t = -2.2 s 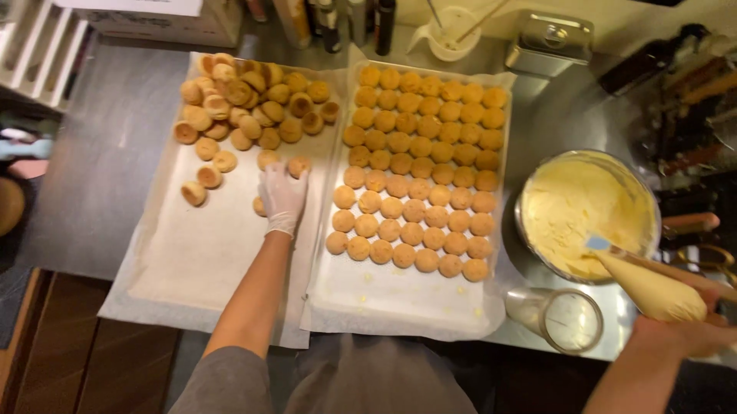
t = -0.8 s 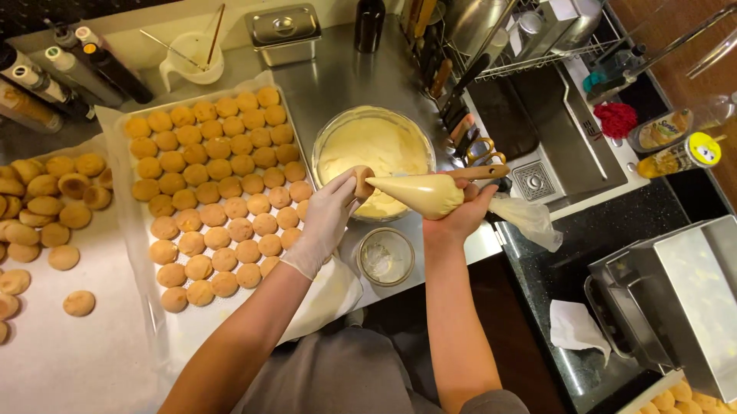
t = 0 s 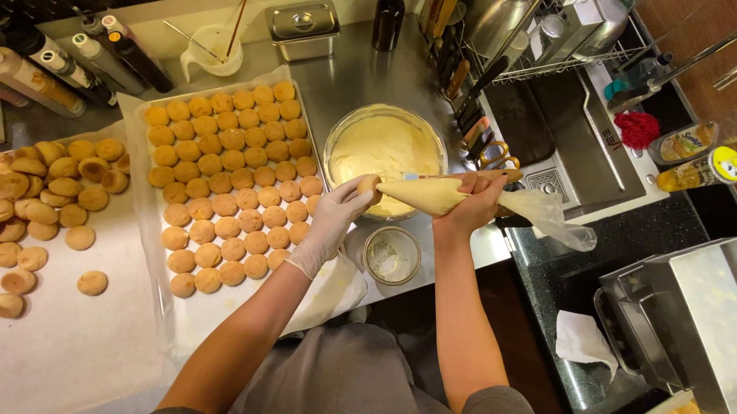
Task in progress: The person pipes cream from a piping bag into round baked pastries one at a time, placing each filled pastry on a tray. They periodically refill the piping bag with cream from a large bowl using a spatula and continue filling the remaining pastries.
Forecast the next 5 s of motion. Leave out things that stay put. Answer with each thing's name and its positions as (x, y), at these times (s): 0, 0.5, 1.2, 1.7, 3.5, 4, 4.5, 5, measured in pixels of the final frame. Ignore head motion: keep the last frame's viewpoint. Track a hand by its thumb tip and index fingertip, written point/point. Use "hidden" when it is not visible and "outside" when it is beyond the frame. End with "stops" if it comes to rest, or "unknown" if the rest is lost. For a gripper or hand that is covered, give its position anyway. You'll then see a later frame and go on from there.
piping bag of cream: (442, 194) (440, 195) (437, 198) (440, 201) (495, 212) (483, 211) (469, 211) (452, 210)
round baked pastry: (370, 187) (369, 187) (369, 190) (370, 192) (325, 272) stops
round baked pastry: (115, 181) (115, 181) (115, 181) (115, 181) (115, 181) (110, 171) (146, 196) (205, 165)
left hand: (369, 193)/(372, 178) (369, 192)/(372, 178) (369, 196)/(373, 182) (371, 200)/(365, 179) (248, 245)/(242, 237) (138, 186)/(125, 174) (154, 195)/(141, 188) (207, 177)/(215, 189)
right hand: (505, 177)/(482, 195) (504, 177)/(478, 197) (496, 177)/(471, 199) (496, 183)/(476, 197) (543, 205)/(521, 211) unknown

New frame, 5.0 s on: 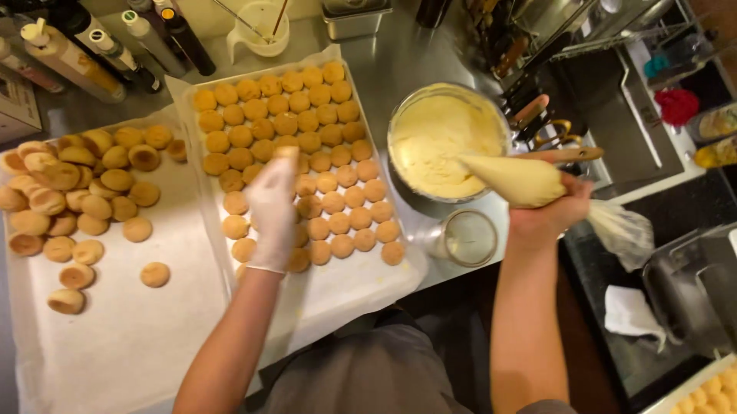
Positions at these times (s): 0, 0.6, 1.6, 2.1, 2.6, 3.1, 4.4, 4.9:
piping bag of cream: (532, 183) (534, 169) (531, 161) (524, 166) (527, 167) (545, 178) (519, 162) hidden
round baked pastry: (286, 154) (456, 172) (443, 172) (437, 175) (426, 173) (428, 197) (366, 265) (380, 261)
round baked pastry: (144, 193) (144, 193) (144, 193) (144, 193) (144, 193) (144, 193) (144, 193) (143, 208)
left hand: (287, 166)/(291, 179) (444, 175)/(450, 160) (450, 175)/(443, 162) (442, 178)/(440, 164) (447, 178)/(433, 162) (439, 209)/(450, 185) (379, 275)/(375, 256) (167, 213)/(137, 202)
right hand: (590, 184)/(561, 169) (610, 135)/(580, 161) (595, 114)/(568, 150) (581, 118)/(561, 154) (587, 133)/(572, 158) (612, 154)/(588, 174) (587, 129)/(569, 154) unknown

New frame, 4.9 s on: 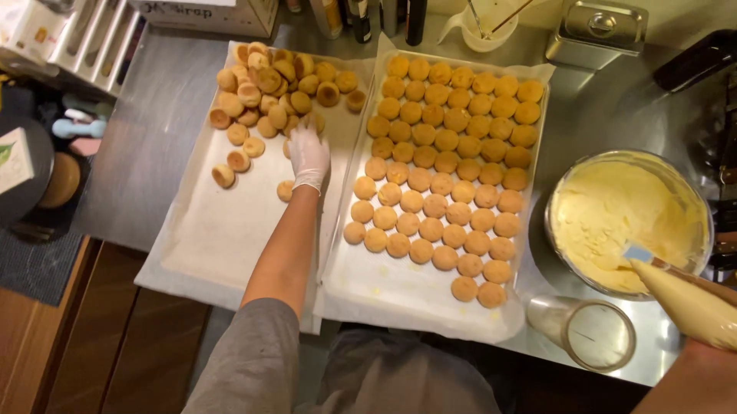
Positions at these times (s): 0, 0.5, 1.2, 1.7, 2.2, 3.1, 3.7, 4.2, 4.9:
piping bag of cream: hidden hidden (700, 319) (736, 333) (731, 319) (708, 315) (693, 311) (710, 327) (719, 330)
round baked pastry: (313, 122) (323, 116) (604, 264) (623, 276) (618, 268) (606, 268) (606, 263) (597, 274) (511, 262)
left hand: (325, 135)/(311, 115) (327, 117)/(318, 124) (579, 258)/(594, 243) (614, 277)/(619, 259) (614, 272)/(613, 251) (605, 274)/(601, 252) (615, 272)/(606, 249) (581, 281)/(612, 264) (506, 251)/(512, 251)

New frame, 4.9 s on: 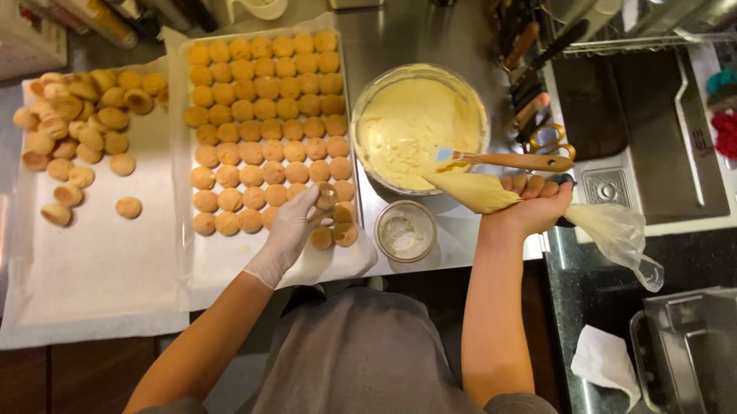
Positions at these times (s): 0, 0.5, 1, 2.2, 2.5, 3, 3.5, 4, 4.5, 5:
piping bag of cream: (493, 194) (483, 184) (480, 120) (502, 75) (509, 126) (533, 154) (533, 183) (539, 210) (503, 182) (494, 174)
round baked pastry: (326, 198) (298, 241) (310, 231) stops
round baked pastry: (122, 164) (122, 164) (122, 164) (122, 164) (122, 164) (119, 154) (131, 139) (257, 117) (427, 158) (416, 159)
left hand: (313, 189)/(328, 188) (301, 241)/(282, 239) (402, 171)/(378, 128) (506, 97)/(517, 63) (311, 99)/(303, 88) (148, 156)/(124, 150) (151, 146)/(131, 143) (263, 130)/(271, 129) (422, 185)/(434, 151) (404, 160)/(416, 145)
right hand: (571, 186)/(543, 203) (559, 168)/(536, 184) (461, 113)/(452, 111) (476, 98)/(465, 91) (552, 99)/(520, 97) (546, 92)/(531, 102) (595, 184)/(565, 177) (611, 212)/(559, 209) (592, 173)/(532, 179) (578, 143)/(526, 174)

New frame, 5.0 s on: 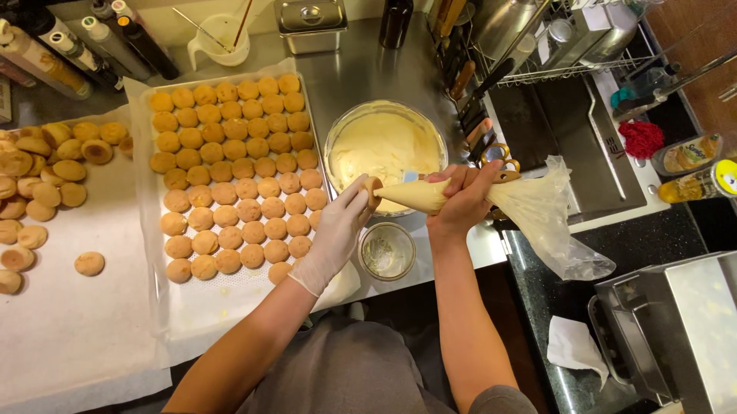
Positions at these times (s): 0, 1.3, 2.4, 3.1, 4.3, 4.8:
piping bag of cream: (440, 195) (426, 188) (432, 191) (450, 202) hidden hidden
round baked pastry: (372, 190) (367, 184) (364, 187) (364, 210) (256, 284) (256, 284)
left hand: (362, 191)/(371, 177) (359, 185)/(367, 173) (366, 195)/(361, 176) (358, 226)/(367, 198) (106, 264)/(80, 267) (59, 217)/(29, 211)
right hand: (501, 163)/(466, 193) (473, 150)/(448, 183) (478, 162)/(459, 187) (501, 184)/(482, 194) unknown

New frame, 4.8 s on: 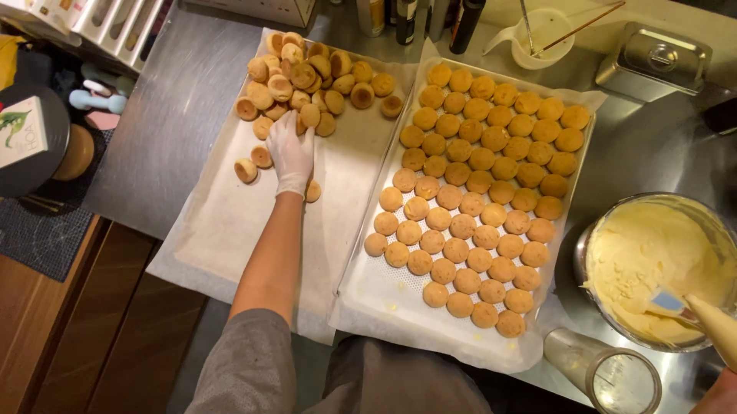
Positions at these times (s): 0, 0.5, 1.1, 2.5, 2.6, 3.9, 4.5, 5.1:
piping bag of cream: hidden outside (723, 358) outside (736, 379) (732, 385) outside (731, 391)
round baked pastry: (309, 115) (340, 111) (627, 288) (648, 323) (647, 321) (662, 317) (651, 349) (485, 273)
left hand: (310, 130)/(294, 113) (349, 112)/(344, 105) (606, 277)/(612, 267) (628, 312)/(631, 297) (630, 312)/(632, 296) (649, 318)/(639, 290) (605, 339)/(639, 330) (468, 250)/(465, 253)

